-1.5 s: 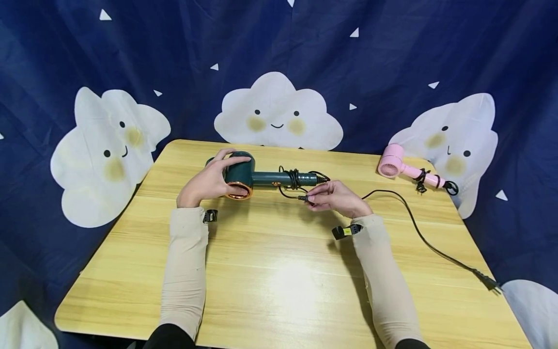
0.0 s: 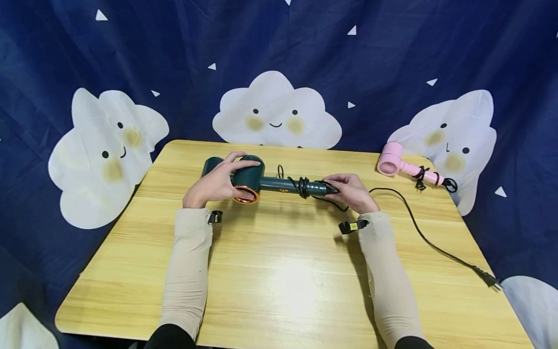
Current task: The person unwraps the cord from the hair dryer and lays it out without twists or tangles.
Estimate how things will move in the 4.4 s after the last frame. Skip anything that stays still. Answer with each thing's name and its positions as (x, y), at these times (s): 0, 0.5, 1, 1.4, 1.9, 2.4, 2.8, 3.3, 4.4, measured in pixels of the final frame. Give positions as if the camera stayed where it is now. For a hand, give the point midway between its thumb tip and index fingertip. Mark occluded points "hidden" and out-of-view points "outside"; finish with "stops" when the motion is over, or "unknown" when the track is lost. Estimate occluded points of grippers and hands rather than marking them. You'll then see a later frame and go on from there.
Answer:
black power cord of green hair dryer: (303, 187) (303, 186) (302, 186) (300, 185) (298, 182) (296, 183) (296, 184) (296, 184) (296, 178)
right hand: (324, 182) (326, 174) (328, 170) (329, 167) (326, 169) (322, 179) (322, 190) (323, 195) (328, 188)

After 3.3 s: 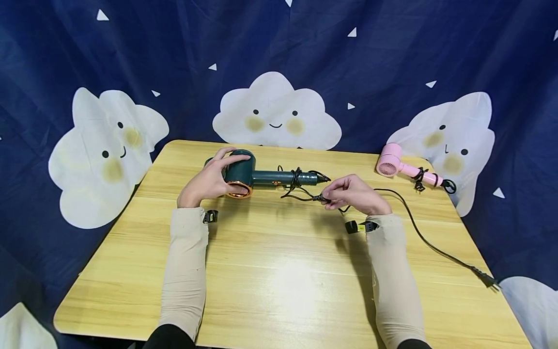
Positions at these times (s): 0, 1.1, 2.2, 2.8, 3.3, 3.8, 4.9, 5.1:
right hand: (322, 196) (327, 189) (331, 170) (333, 167) (329, 174) (323, 186) stops

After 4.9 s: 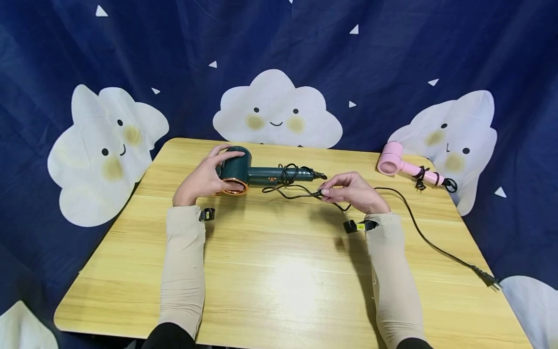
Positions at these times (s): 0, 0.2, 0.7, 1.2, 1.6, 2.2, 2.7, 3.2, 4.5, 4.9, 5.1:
black power cord of green hair dryer: (289, 183) (289, 183) (290, 182) (292, 180) (293, 181) (298, 182) (302, 180) (303, 181) (303, 188) (304, 192) (304, 193)
right hand: (322, 191) (322, 188) (325, 189) (328, 186) (331, 175) (335, 167) (341, 159) (345, 154) (332, 167) (329, 174) (330, 178)

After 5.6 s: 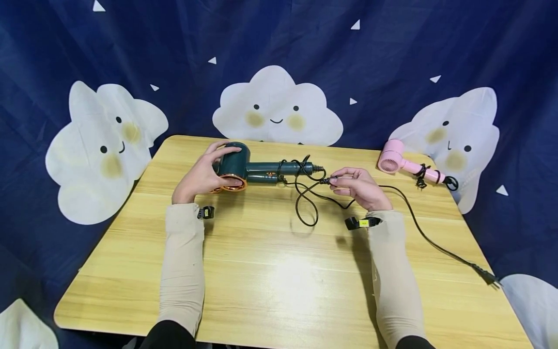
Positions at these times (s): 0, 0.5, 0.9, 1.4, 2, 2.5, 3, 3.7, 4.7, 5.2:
black power cord of green hair dryer: (304, 189) (302, 183) (307, 182) (311, 179) (314, 172) (313, 168) (309, 169) (298, 182) (301, 187) (301, 187)
left hand: (238, 166) (240, 168) (244, 171) (247, 173) (247, 174) (247, 174) (244, 172) (239, 169) stops
right hand: (331, 179) (331, 177) (334, 173) (336, 168) (339, 162) (341, 160) (341, 161) (331, 181) (326, 186) (324, 186)

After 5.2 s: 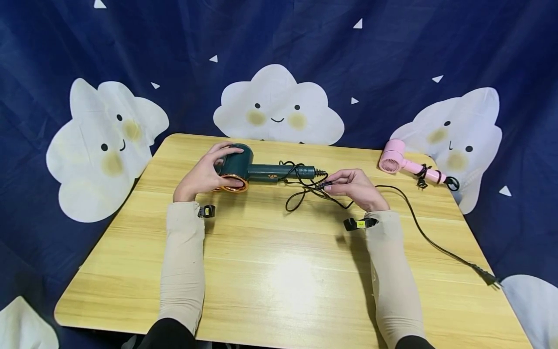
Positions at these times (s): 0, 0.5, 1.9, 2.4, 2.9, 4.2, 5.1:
black power cord of green hair dryer: (302, 186) (305, 185) (312, 171) (313, 169) (312, 171) (303, 187) (298, 191)
right hand: (325, 186) (330, 181) (342, 163) (343, 160) (343, 162) (330, 187) (325, 196)

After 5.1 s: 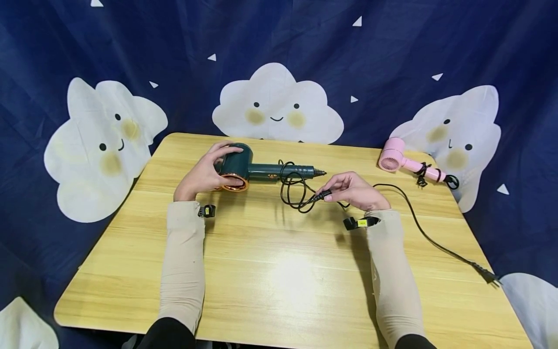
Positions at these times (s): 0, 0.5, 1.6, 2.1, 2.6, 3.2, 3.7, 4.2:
dark green hair dryer: (245, 170) (245, 170) (250, 171) (255, 174) (255, 176) (253, 176) (248, 173) (242, 173)
black power cord of green hair dryer: (297, 190) (296, 188) (301, 178) (309, 173) (310, 168) (309, 167) (301, 188) (315, 195)
left hand: (239, 167) (239, 167) (244, 169) (249, 172) (251, 174) (249, 175) (244, 171) (237, 169)
right hand: (325, 195) (324, 195) (332, 175) (336, 167) (340, 160) (346, 155) (342, 165) (363, 176)

